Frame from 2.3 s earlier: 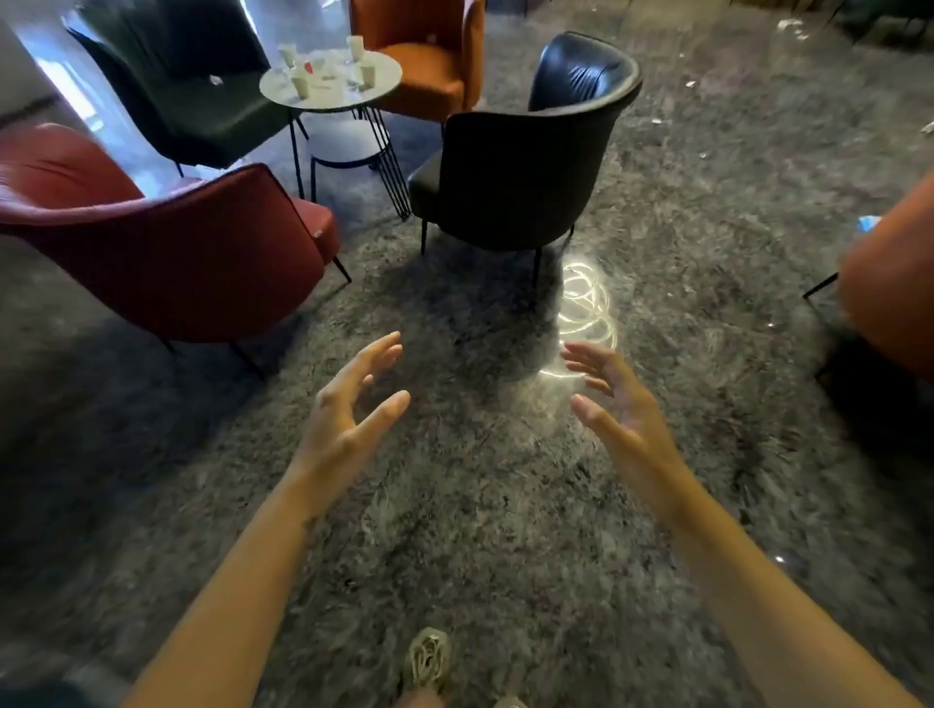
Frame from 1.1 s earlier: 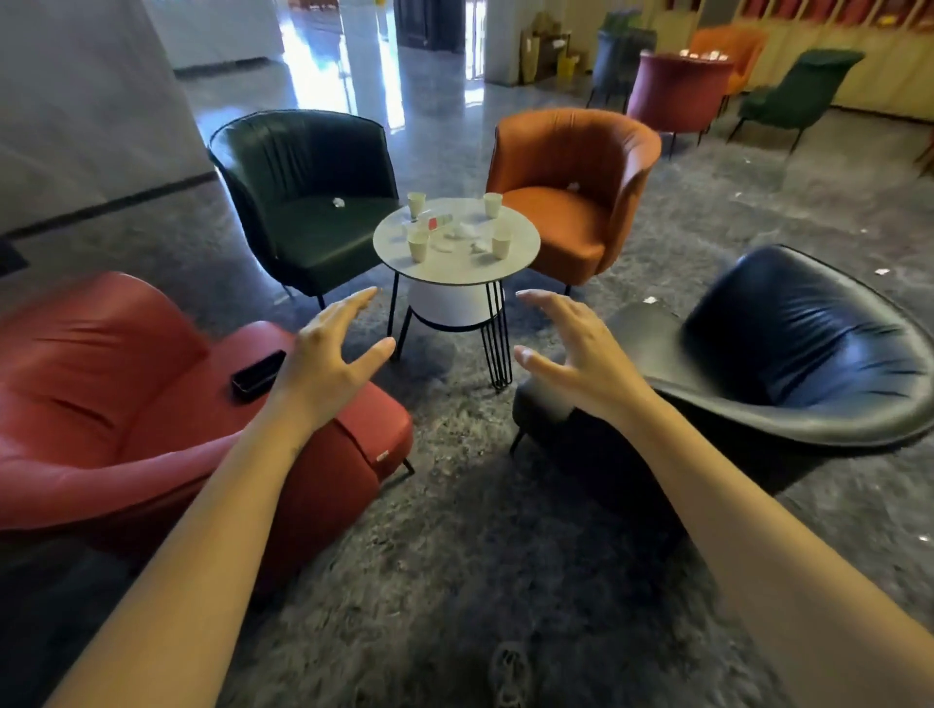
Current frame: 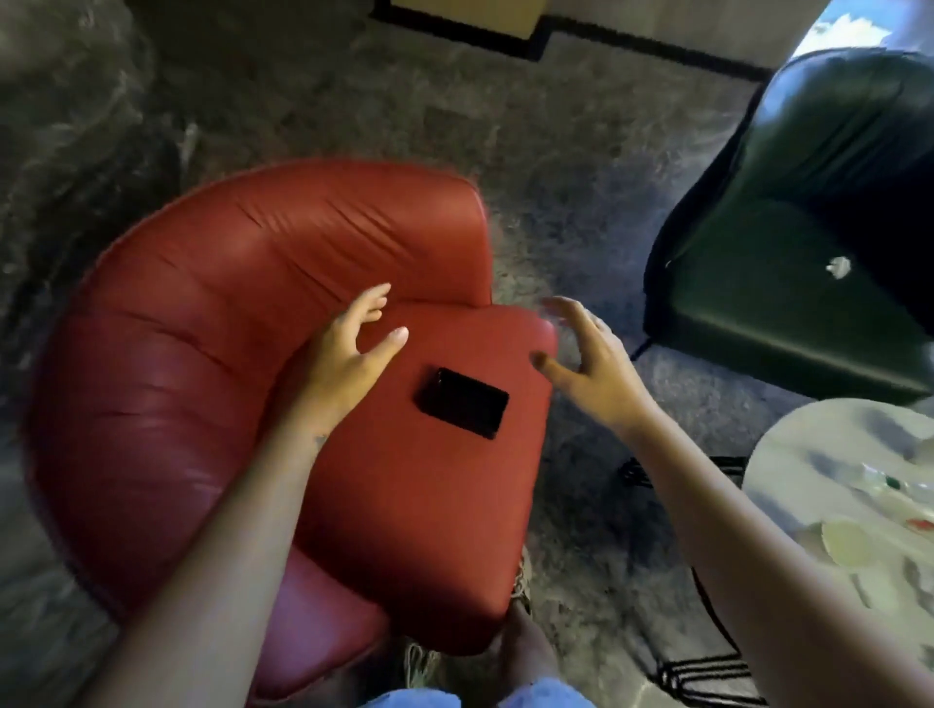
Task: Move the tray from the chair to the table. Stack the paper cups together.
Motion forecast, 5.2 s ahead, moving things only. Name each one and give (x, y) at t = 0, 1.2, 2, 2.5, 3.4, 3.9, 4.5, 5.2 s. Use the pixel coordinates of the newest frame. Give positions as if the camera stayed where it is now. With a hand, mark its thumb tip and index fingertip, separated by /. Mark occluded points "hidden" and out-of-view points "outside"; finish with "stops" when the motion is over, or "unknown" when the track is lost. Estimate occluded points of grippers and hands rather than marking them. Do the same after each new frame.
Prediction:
black plastic tray: (466, 401) (453, 394) (718, 321) outside (859, 671) (851, 658) (838, 664) (838, 664)
white paper cup: (838, 545) (838, 545) (838, 545) (838, 545) (838, 545) (838, 545) (838, 545) (872, 543)
left hand: (404, 329)/(395, 283) (445, 414)/(424, 402) (716, 324)/(702, 291) outside (869, 655)/(909, 647) (888, 640)/(877, 613) (899, 552)/(904, 513) (880, 576)/(877, 517)
right hand: (528, 351)/(540, 302) (471, 432)/(474, 373) (908, 469)/outside outside outside outside outside outside

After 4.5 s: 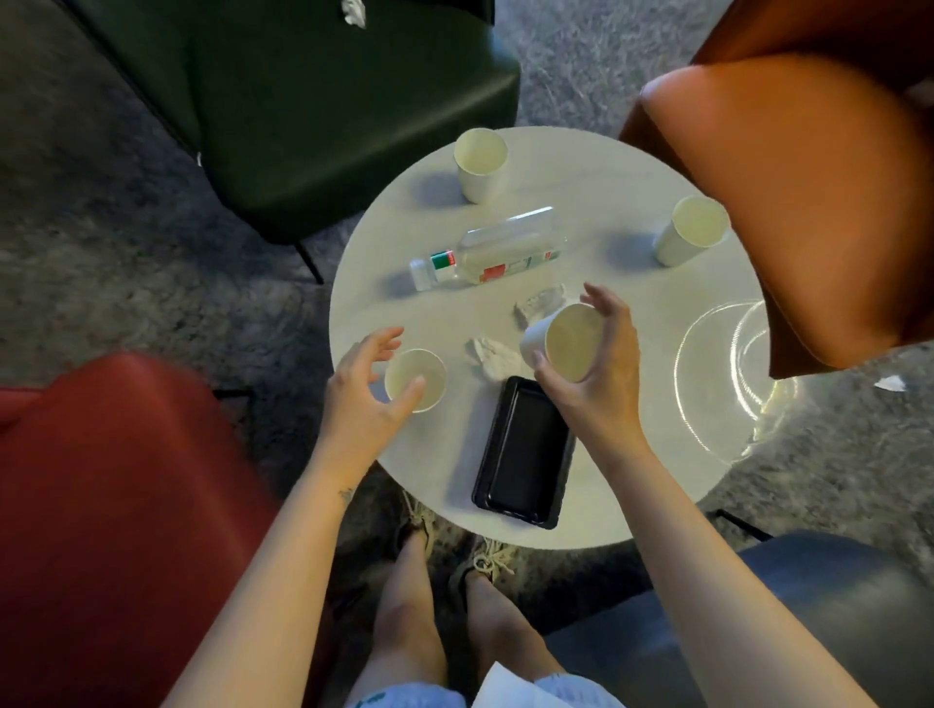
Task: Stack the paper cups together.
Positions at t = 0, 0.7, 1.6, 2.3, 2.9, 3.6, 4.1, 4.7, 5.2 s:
white paper cup: (566, 342) (488, 347) (426, 179) (451, 160) hidden hidden hidden hidden hidden
white paper cup: (414, 380) (431, 366) (420, 191) (446, 171) (549, 184) (565, 216) (607, 226) (696, 352) (701, 353)
white paper cup: (480, 162) (480, 162) (480, 162) (496, 91) (561, 170) (577, 205) hidden hidden hidden
white paper cup: (692, 229) (692, 229) (692, 229) (692, 229) (692, 225) (643, 169) (616, 220) (706, 349) (711, 346)
clear plastic bottle: (492, 250) (492, 250) (492, 250) (492, 250) (492, 250) (492, 250) (492, 250) (479, 243) (523, 224)
left hand: (420, 380)/(403, 330) (455, 393)/(421, 334) (442, 213)/(419, 146) (462, 183)/(453, 130) (554, 202)/(562, 138) (571, 229)/(585, 173) (601, 248)/(619, 188) (561, 290)/(577, 247) (540, 230)/(528, 192)
right hand: (533, 351)/(584, 288) (454, 361)/(492, 291) (459, 158)/(498, 133) (470, 88)/(529, 76) (664, 202)/(733, 198) (642, 147)/(700, 148) (578, 211)/(662, 179) (666, 332)/(758, 344) (568, 274)/(633, 230)

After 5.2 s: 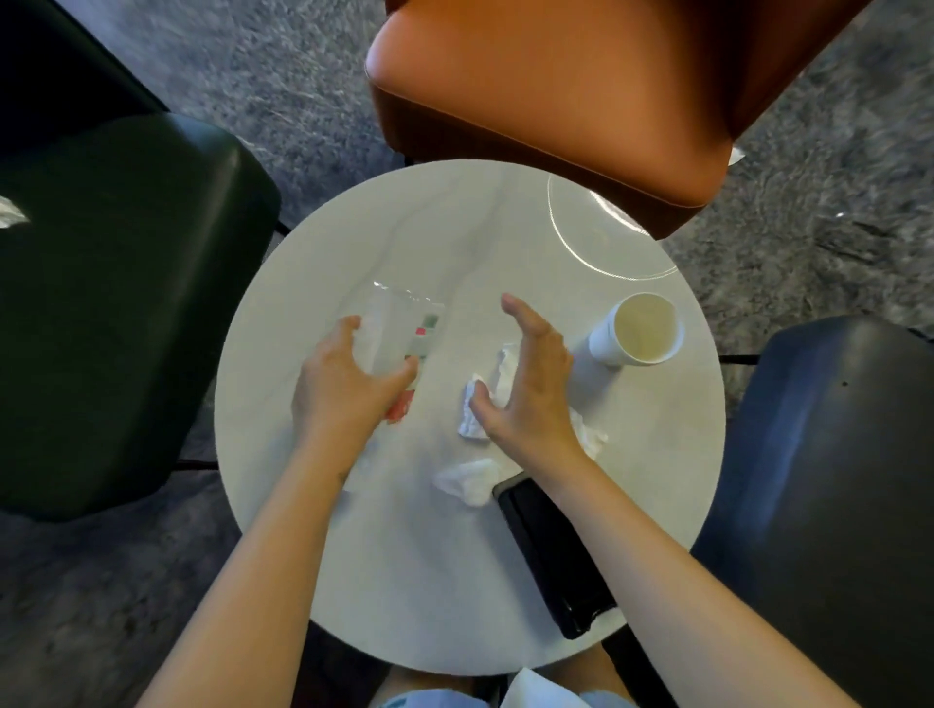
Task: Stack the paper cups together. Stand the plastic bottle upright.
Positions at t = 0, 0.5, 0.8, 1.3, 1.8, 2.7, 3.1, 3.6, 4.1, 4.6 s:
clear plastic bottle: (388, 358) (387, 365) (397, 298) stops
large crumpled white tissue: (486, 401) (486, 401) (486, 401) (486, 401) (486, 401) (486, 442) (522, 394) (631, 336) (674, 309) (667, 330)
crumpled white tissue: (470, 479) (470, 479) (470, 479) (470, 479) (490, 484) (470, 449) (491, 407) (594, 342) hidden hidden
crumpled white tissue: (590, 435) (590, 435) (585, 435) (577, 434) (569, 433) (496, 438) (537, 398) (642, 352) hidden hidden
left hand: (411, 355)/(365, 318) (345, 297)/(373, 334) (308, 312)/(331, 325) (371, 367)/(372, 363) (477, 493)/(483, 399) (458, 446)/(467, 434) (501, 403)/(504, 390) (616, 334)/(612, 325) (625, 352)/(624, 314) (638, 364)/(640, 324)
right hand: (477, 385)/(503, 300) (375, 404)/(389, 314) (370, 335)/(410, 271) (431, 349)/(476, 275) (585, 439)/(533, 376) (479, 463)/(476, 427) (502, 394)/(510, 389) (619, 363)/(626, 319) (648, 344)/(652, 335) (669, 345)/(659, 337)

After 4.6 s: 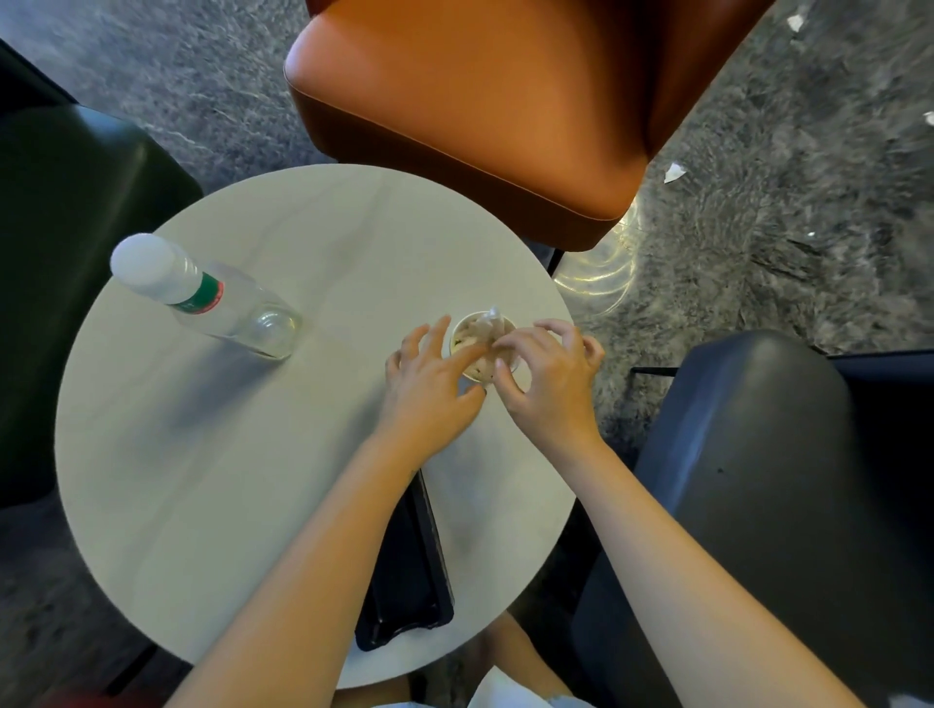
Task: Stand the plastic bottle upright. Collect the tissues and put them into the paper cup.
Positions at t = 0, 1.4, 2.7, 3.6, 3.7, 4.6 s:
white tissue sheet: hidden outside outside (667, 622) (562, 625) (475, 348)
left hand: (480, 374)/(489, 334) outside outside (640, 508)/(642, 503) (529, 491)/(513, 477) (427, 356)/(439, 336)
right hand: (499, 355)/(496, 347) outside (889, 640)/(889, 628) (600, 522)/(612, 500) (538, 511)/(542, 507) (491, 352)/(495, 343)

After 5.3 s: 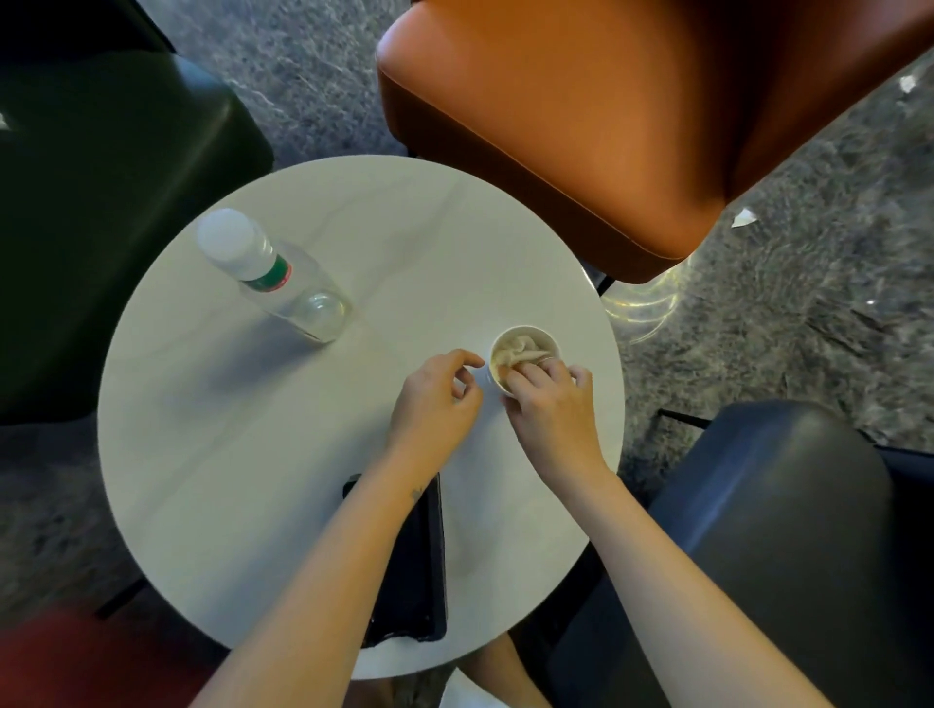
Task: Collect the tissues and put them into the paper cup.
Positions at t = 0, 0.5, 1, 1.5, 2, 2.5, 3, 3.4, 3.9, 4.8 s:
white paper cup: (521, 362) (372, 356) outside outside outside outside outside outside outside outside
white paper cup: (524, 359) (374, 344) outside outside outside outside outside outside outside outside
white tissue sheet: (521, 353) (352, 340) outside outside outside outside outside hidden hidden hidden
left hand: (468, 383)/(484, 362) (395, 394)/(342, 306) (1, 393)/outside outside outside outside outside outside outside outside
right hand: (511, 396)/(508, 384) (382, 399)/(369, 375) outside outside outside outside outside outside outside outside

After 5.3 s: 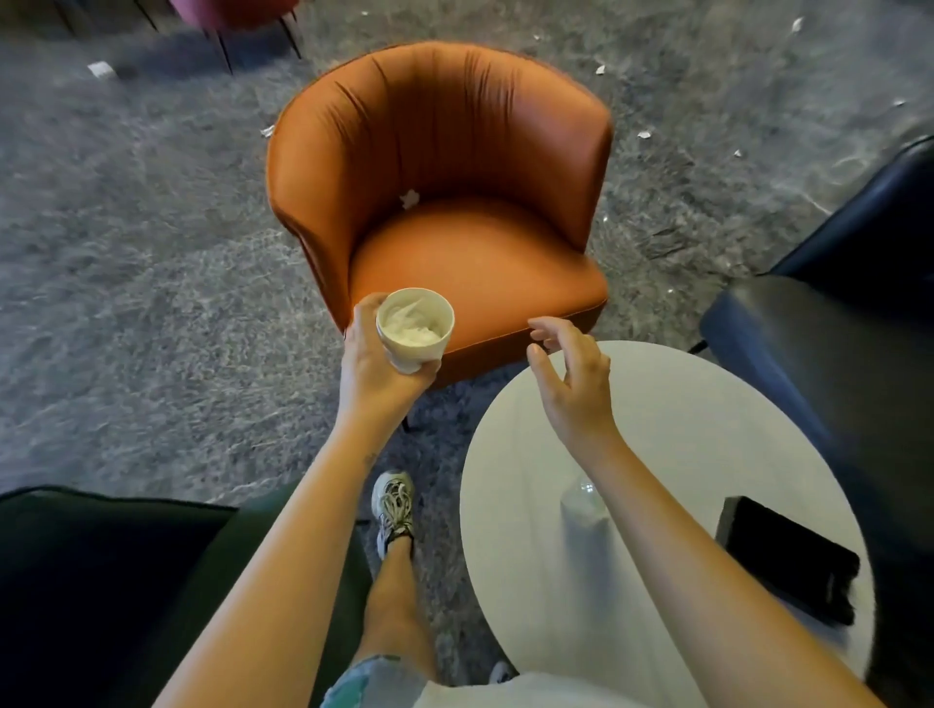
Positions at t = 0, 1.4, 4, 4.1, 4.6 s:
white paper cup: (413, 330) (367, 131) (481, 210) (488, 230) (603, 378)
white paper cup: (414, 321) (367, 128) (486, 208) (493, 228) (609, 378)
clear plastic bottle: (585, 501) (585, 501) (585, 501) (585, 501) (603, 489)
small crumpled white tissue: (413, 326) (368, 136) hidden hidden hidden
small crumpled white tissue: (410, 199) (410, 199) (513, 261) (518, 280) (610, 408)
left hand: (443, 359)/(392, 298) (381, 146)/(358, 118) (473, 236)/(501, 180) (479, 261)/(508, 205) (577, 397)/(627, 362)
right hand: (535, 341)/(527, 323) (407, 121)/(412, 111) (481, 184)/(503, 188) (503, 226)/(532, 236) (617, 456)/(660, 473)

